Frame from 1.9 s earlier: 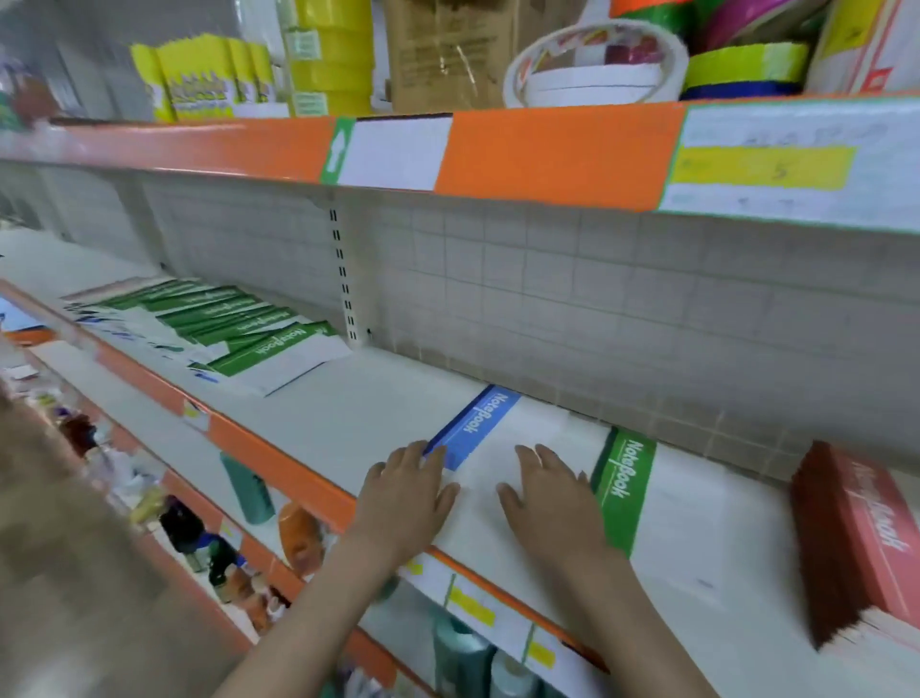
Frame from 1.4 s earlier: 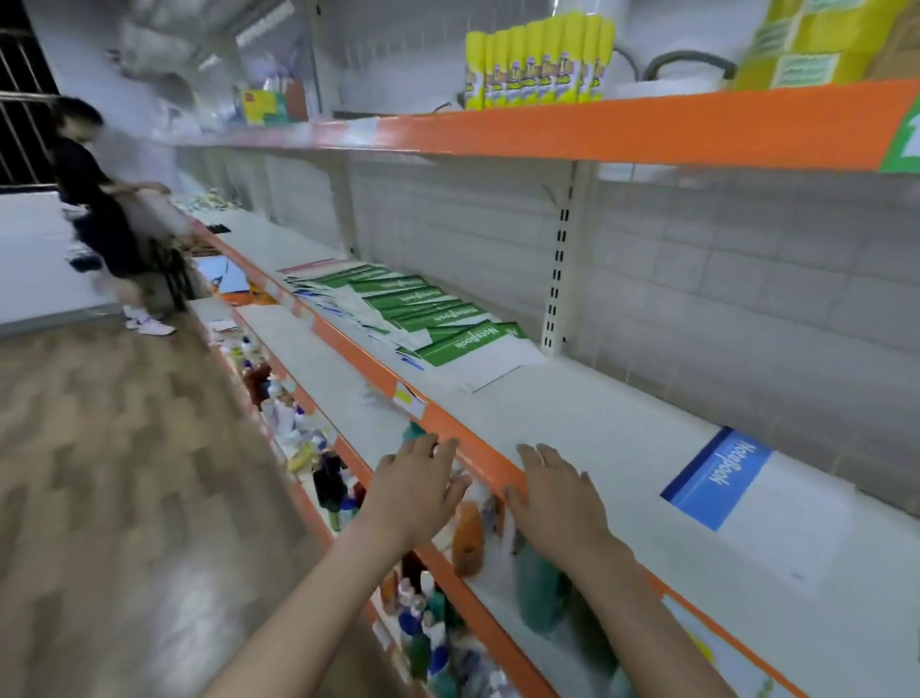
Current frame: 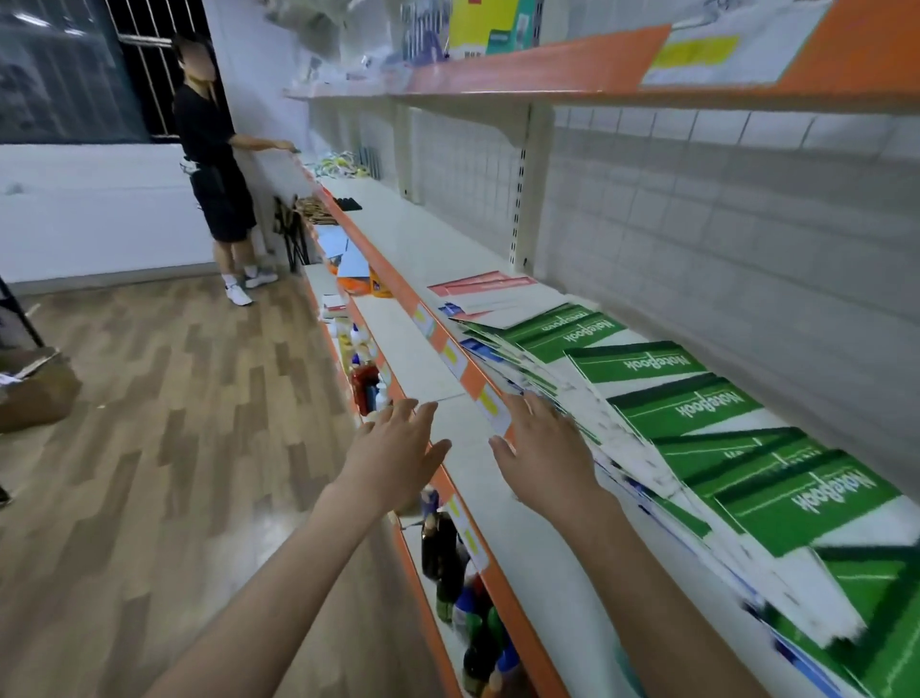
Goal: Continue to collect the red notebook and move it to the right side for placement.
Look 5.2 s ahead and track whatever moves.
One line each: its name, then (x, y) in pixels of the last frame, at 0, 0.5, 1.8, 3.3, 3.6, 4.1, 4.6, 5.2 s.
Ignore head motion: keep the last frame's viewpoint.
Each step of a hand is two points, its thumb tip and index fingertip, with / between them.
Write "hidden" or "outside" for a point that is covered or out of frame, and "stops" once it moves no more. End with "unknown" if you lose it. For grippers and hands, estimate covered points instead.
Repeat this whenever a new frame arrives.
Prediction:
bunch of red-and-white notebooks: (496, 294) (496, 294) (495, 292) (513, 293) (509, 291) (504, 275) (515, 301) (518, 311)
left hand: (449, 435)/(434, 394) (380, 332)/(381, 305) (479, 278)/(493, 267) (499, 297)/(518, 284) (504, 273)/(509, 273) (507, 247)/(512, 255) (495, 311)/(532, 286) (509, 309)/(525, 294)
right hand: (493, 432)/(507, 391) (414, 332)/(433, 310) (490, 287)/(515, 275) (496, 293)/(517, 263) (494, 292)/(515, 266) (491, 288)/(513, 252) (498, 298)/(520, 265) (500, 310)/(516, 271)

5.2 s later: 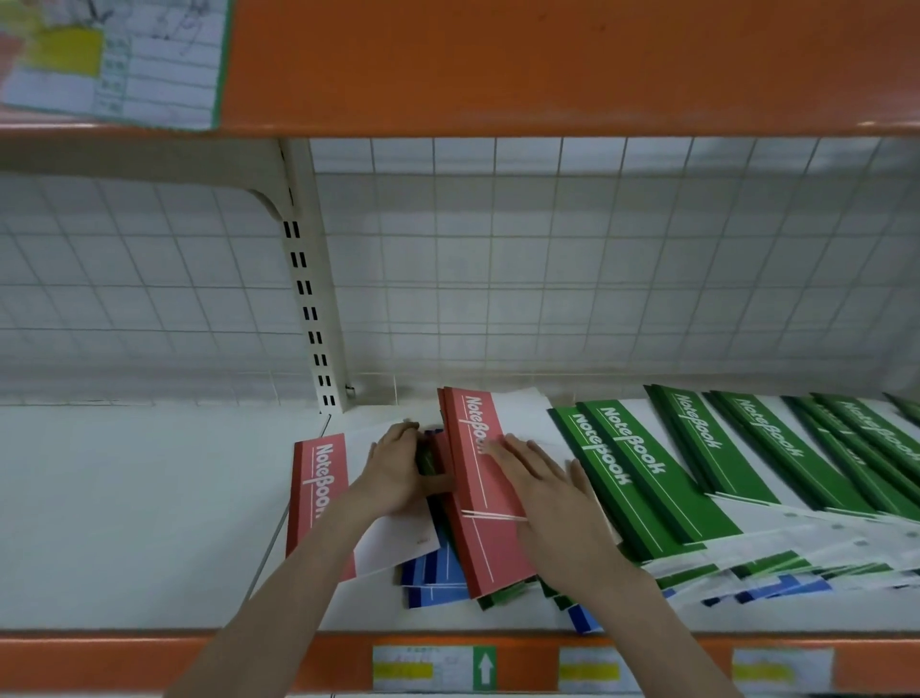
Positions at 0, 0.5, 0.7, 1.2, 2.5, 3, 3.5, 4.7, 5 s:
bunch of red-and-white notebooks: (512, 478) (510, 473) (506, 473) (448, 448) (350, 462) (275, 430) (282, 427) outside outside
left hand: (453, 478)/(428, 436) (455, 437)/(448, 402) (450, 435)/(443, 405) (382, 420)/(404, 400) (305, 425)/(299, 384) (249, 400)/(254, 395) (288, 449)/(281, 418) (849, 604)/(858, 597) outside
right hand: (515, 503)/(489, 426) (512, 507)/(488, 429) (478, 530)/(485, 440) (438, 505)/(430, 419) (371, 439)/(389, 422) (288, 415)/(295, 395) (273, 431)/(282, 411) outside outside

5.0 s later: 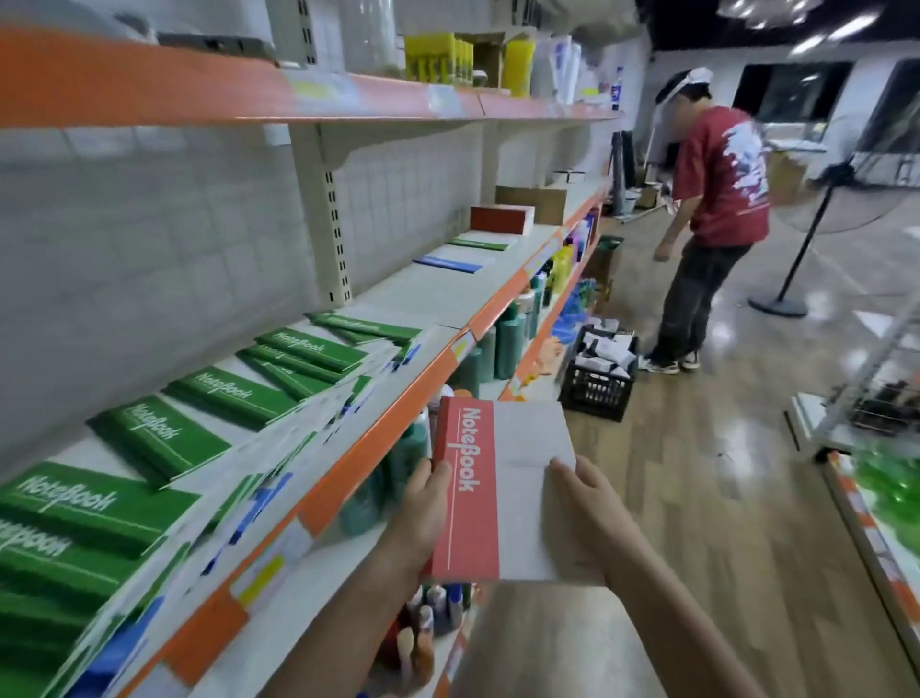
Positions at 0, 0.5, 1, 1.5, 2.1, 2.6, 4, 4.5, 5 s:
bunch of red-and-white notebooks: (510, 486) (588, 443) (602, 340) (605, 297) (607, 256) (594, 236) (523, 192) (515, 198) (513, 201)
left hand: (446, 458)/(463, 470) (543, 409)/(555, 417) (576, 313)/(585, 321) (583, 279)/(591, 285) (589, 244)/(593, 252) (580, 224)/(583, 232) (504, 199)/(513, 200) (498, 201)/(500, 207) (497, 201)/(495, 206)
right hand: (554, 461)/(541, 469) (626, 423)/(611, 433) (630, 327)/(618, 334) (626, 291)/(619, 293) (622, 252)/(619, 250) (606, 227)/(601, 232) (514, 190)/(511, 191) (507, 197)/(507, 201) (505, 201)/(504, 205)

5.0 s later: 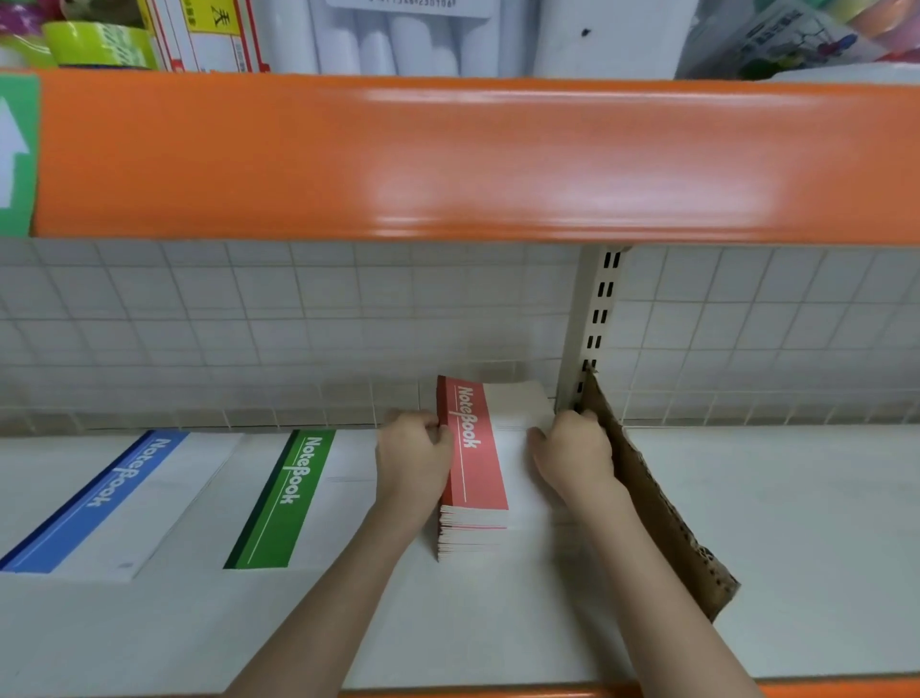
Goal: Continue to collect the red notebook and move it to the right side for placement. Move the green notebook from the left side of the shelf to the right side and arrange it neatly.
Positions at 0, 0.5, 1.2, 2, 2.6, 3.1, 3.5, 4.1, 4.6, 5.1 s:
left hand: (440, 417)/(443, 424) (439, 426)/(466, 446) (438, 427)/(461, 442) (435, 409)/(456, 427) (265, 515)/(249, 494) outside outside outside outside outside
right hand: (539, 422)/(556, 428) (538, 417)/(553, 427) (536, 423)/(557, 427) (533, 417)/(559, 420) (303, 477)/(318, 447) outside/(2, 601) outside outside outside outside

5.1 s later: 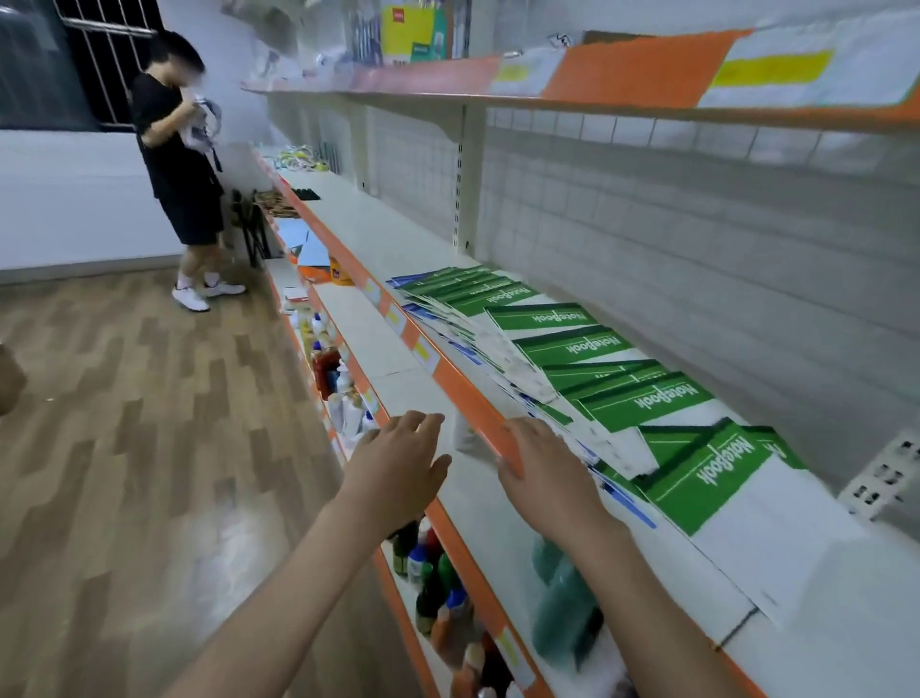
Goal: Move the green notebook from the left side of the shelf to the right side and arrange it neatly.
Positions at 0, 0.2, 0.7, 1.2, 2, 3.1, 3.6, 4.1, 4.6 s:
bunch of green-and-white notebooks: (486, 294) (486, 294) (486, 294) (486, 294) (486, 294) (472, 312) (475, 305) (463, 301) (454, 290)
left hand: (451, 444)/(444, 400) (421, 383)/(420, 349) (381, 322)/(387, 299) (409, 273)/(417, 258) (455, 276)/(468, 267) (459, 279)/(471, 272) (463, 281)/(468, 262) (454, 278)/(464, 266) (447, 271)/(455, 261)
right hand: (496, 452)/(496, 425) (456, 390)/(465, 362) (407, 323)/(419, 305) (424, 271)/(437, 258) (461, 279)/(481, 267) (460, 279)/(481, 273) (474, 278)/(491, 275) (471, 276)/(479, 273) (469, 278)/(456, 269)

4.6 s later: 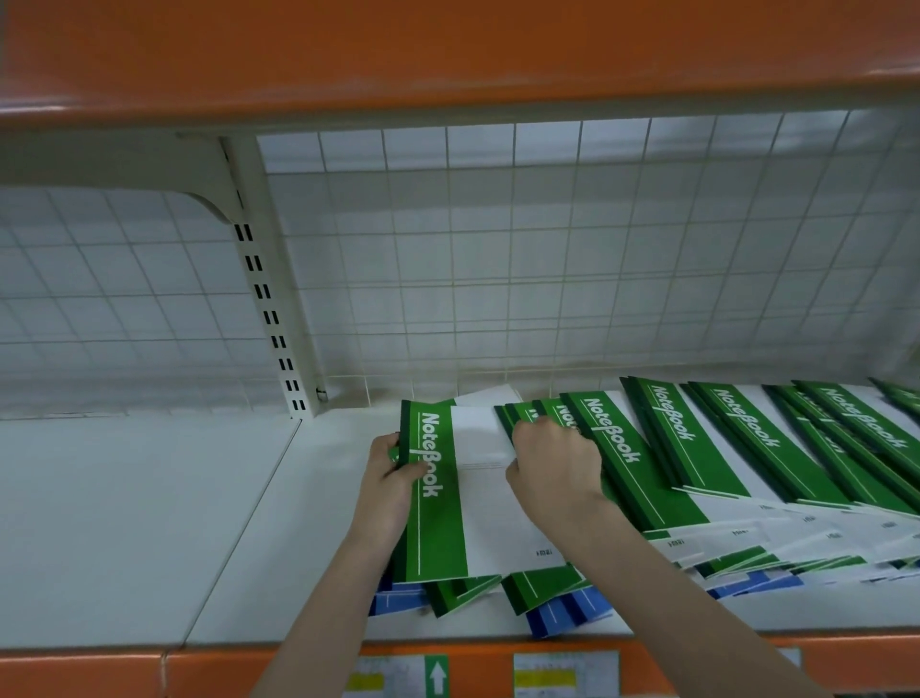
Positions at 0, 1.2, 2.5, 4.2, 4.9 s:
bunch of green-and-white notebooks: (471, 489) (478, 493) (469, 421) (481, 489) (481, 429)
left hand: (423, 468)/(413, 441) (442, 468)/(418, 433) (456, 421)/(449, 401) (416, 454)/(428, 462) (431, 419)/(429, 387)
right hand: (533, 454)/(533, 461) (448, 472)/(454, 440) (523, 403)/(518, 419) (412, 438)/(414, 443) (503, 391)/(530, 387)

